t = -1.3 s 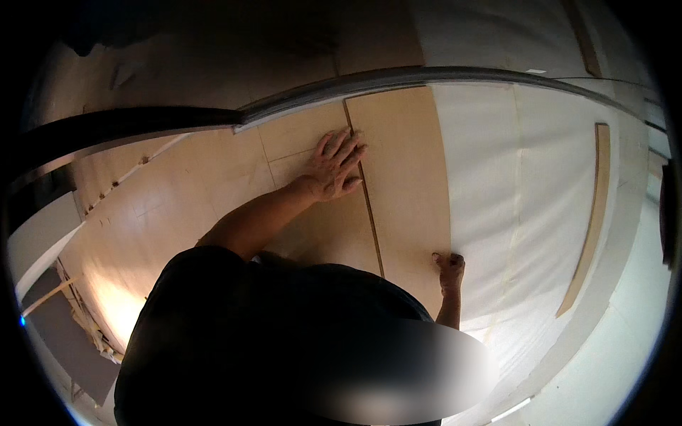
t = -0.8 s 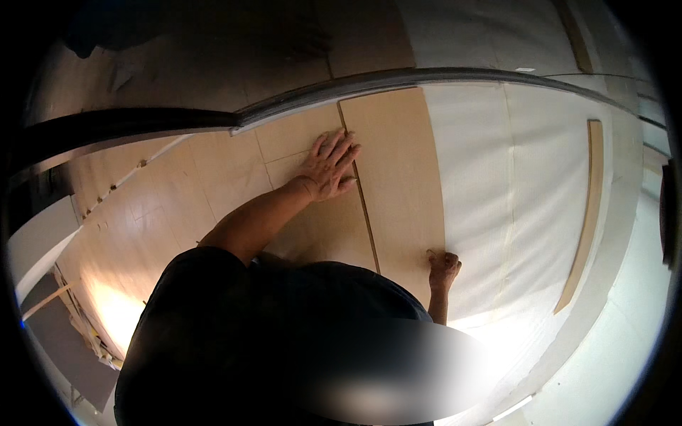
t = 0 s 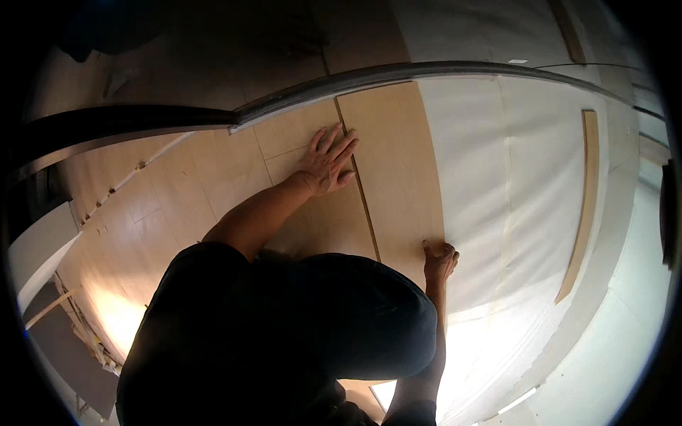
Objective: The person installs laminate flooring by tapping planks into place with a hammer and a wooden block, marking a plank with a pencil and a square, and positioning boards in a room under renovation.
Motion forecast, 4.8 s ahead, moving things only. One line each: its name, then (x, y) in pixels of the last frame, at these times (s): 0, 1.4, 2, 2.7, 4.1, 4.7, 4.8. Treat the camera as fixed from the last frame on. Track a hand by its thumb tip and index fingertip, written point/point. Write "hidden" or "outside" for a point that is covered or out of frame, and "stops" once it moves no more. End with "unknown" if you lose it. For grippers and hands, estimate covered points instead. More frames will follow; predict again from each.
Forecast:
long red pencil: hidden hidden (208, 322) (201, 303) (353, 359) (356, 345) (356, 346)
metal try square: hidden hidden (193, 289) (193, 289) (404, 281) (403, 269) (402, 267)
light oak laminate plank: (409, 240) (411, 282) stops
left hand: (351, 174)/(356, 140) (345, 154)/(356, 131) (383, 216)/(402, 206) (364, 280)/(371, 266) (436, 313)/(444, 309) (447, 307)/(455, 305) (447, 306)/(455, 305)
right hand: (424, 244)/(447, 245) (321, 394)/(325, 396) (195, 301)/(192, 295) (192, 295)/(194, 293) (354, 357)/(347, 351) (357, 344)/(351, 338) (356, 344)/(350, 338)

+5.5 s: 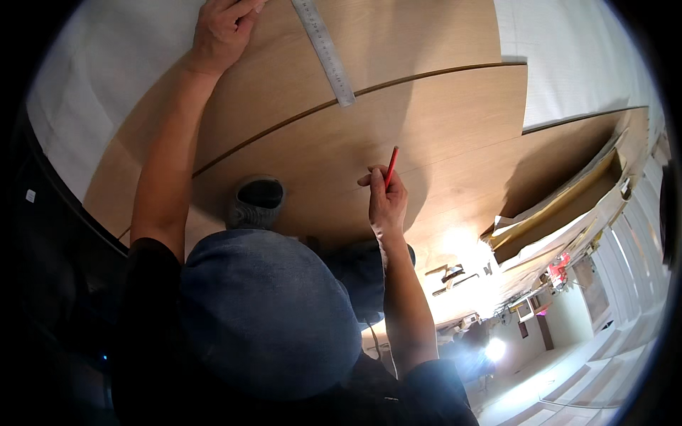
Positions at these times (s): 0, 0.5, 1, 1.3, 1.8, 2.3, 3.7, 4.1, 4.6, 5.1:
long red pencil: (390, 168) (402, 166) (407, 128) (406, 89) (341, 21) (342, 24) (404, 111) (406, 103) stops
right hand: (377, 170)/(370, 170) (398, 156)/(380, 154) (395, 110)/(390, 109) (392, 69)/(387, 63) (328, 11)/outside (329, 11)/outside (369, 104)/(372, 94) (372, 101)/(373, 93) stops

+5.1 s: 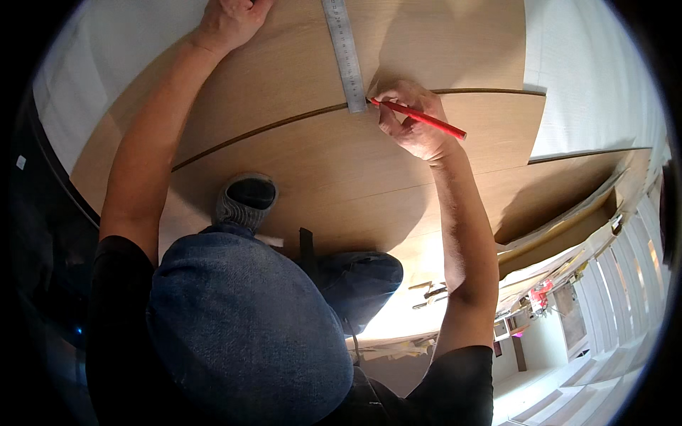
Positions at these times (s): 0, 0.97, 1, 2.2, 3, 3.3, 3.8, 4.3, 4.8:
long red pencil: (418, 117) (419, 115) (418, 116) (344, 164) (393, 47) (372, 11) (393, 132) (391, 127) (398, 231)
metal try square: (342, 40) (344, 40) (344, 39) (340, 31) (335, 20) (337, 20) (340, 33) (340, 30) (335, 17)
left hand: outside outside outside (307, 31)/(328, 2) (324, 112)/(350, 77) (324, 111)/(347, 78) (321, 111)/(349, 77) (322, 108)/(350, 76) (303, 34)/outside
right hand: (381, 108)/(381, 99) (380, 107)/(386, 103) (381, 107)/(386, 103) (342, 150)/(342, 131) (371, 27)/(374, 24) outside (381, 115)/(378, 111) (378, 121)/(375, 114) (387, 224)/(395, 207)

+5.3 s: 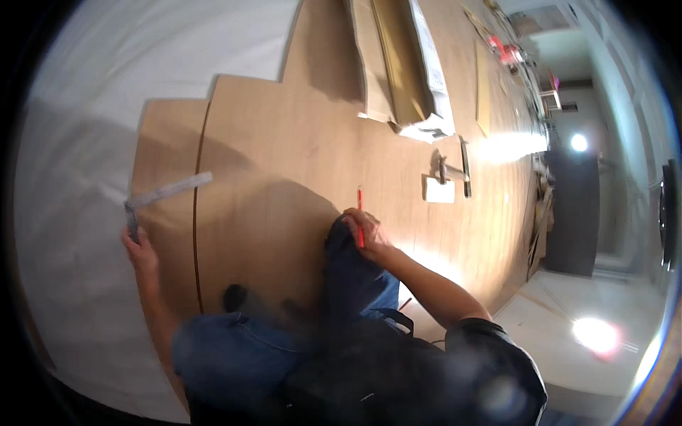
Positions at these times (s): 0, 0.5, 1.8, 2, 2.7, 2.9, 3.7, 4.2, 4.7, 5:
long red pencil: (360, 217) (396, 216) (393, 212) (393, 215) (399, 135) (388, 154) (389, 157) (396, 138) (404, 142) (400, 148)
metal try square: (158, 195) (241, 140) (287, 121) stops
light oak laminate plank with tan underside: (401, 55) (401, 55) (397, 72) (396, 75) (401, 69) (389, 69) (399, 66) (403, 69) (402, 80) (402, 75)
long cardboard flooring box: (401, 60) (401, 60) (379, 76) (380, 78) (380, 78) (376, 78) (375, 75) (381, 78) stops
left hand: (139, 231)/(129, 227) (224, 182)/(218, 169) (390, 121)/(380, 115) (390, 123)/(379, 121) (384, 125)/(386, 128) (380, 127)/(381, 129) (384, 126)/(381, 127) stops
right hand: (346, 222)/(344, 213) (384, 216)/(393, 207) (384, 208)/(391, 204) (383, 210)/(391, 207) (393, 142)/(393, 134) (386, 158)/(385, 149) (380, 157)/(387, 152) (394, 138)/(390, 139) (398, 140)/(402, 137) (399, 148)/(400, 146)

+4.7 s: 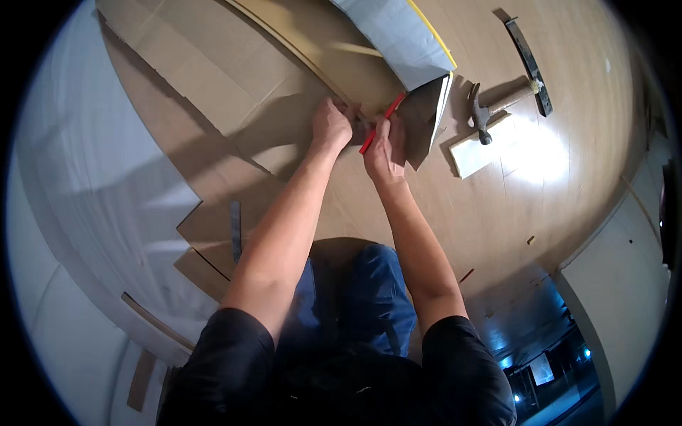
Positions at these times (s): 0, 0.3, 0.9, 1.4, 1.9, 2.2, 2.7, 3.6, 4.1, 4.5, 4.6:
long red pencil: (383, 124) (385, 127) (393, 124) (393, 124) (386, 121) (393, 120) (408, 121) (407, 119) (373, 183) (330, 263) (322, 276)
light oak laminate plank with tan underside: (298, 27) (288, 24) (302, 27) (302, 27) (302, 27) (293, 27) (265, 8) (283, 24) (262, 46) (180, 202) (180, 235)
long cardboard flooring box: (293, 48) (286, 46) (292, 46) (299, 53) (310, 65) (290, 46) (272, 31) (289, 38) (282, 17) (257, 33) (257, 33)
left hand: (355, 104)/(342, 105) (350, 99)/(343, 100) (365, 128)/(360, 120) (361, 134)/(359, 132) (356, 122)/(350, 111) (361, 96)/(361, 97) (357, 94)/(358, 100) (349, 95)/(349, 96) (304, 137)/(306, 128) (257, 309)/(256, 294) (259, 318)/(258, 304)
right hand: (370, 128)/(374, 119) (383, 129)/(383, 125) (382, 123)/(386, 114) (381, 128)/(382, 118) (385, 136)/(380, 120) (385, 125)/(384, 118) (394, 118)/(399, 110) (394, 115)/(401, 110) (392, 105)/(400, 93) (312, 249)/(298, 236) (298, 277)/(288, 260)

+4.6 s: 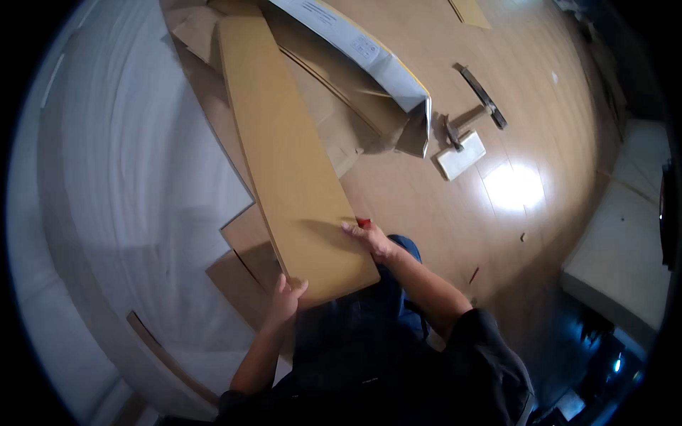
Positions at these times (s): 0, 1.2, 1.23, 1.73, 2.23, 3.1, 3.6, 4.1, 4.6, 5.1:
long red pencil: (363, 224) (452, 383) (452, 383) (489, 362) (431, 340) hidden hidden outside (254, 425) (277, 353)
light oak laminate plank with tan underside: (282, 160) (414, 322) (415, 320) (488, 133) (522, 113) (575, 212) outside outside (296, 390) (341, 355)
left hand: (302, 277)/(301, 267) (359, 243)/(366, 231) (359, 244)/(365, 231) (392, 240)/(407, 183) (516, 375)/(557, 324) (623, 292)/(636, 277) unknown
right hand: (347, 219)/(337, 217) (441, 396)/(446, 392) (442, 395)/(447, 392) (478, 354)/(487, 356) (428, 335)/(428, 334) (503, 379)/(507, 382) outside outside outside (292, 361)/(291, 352)

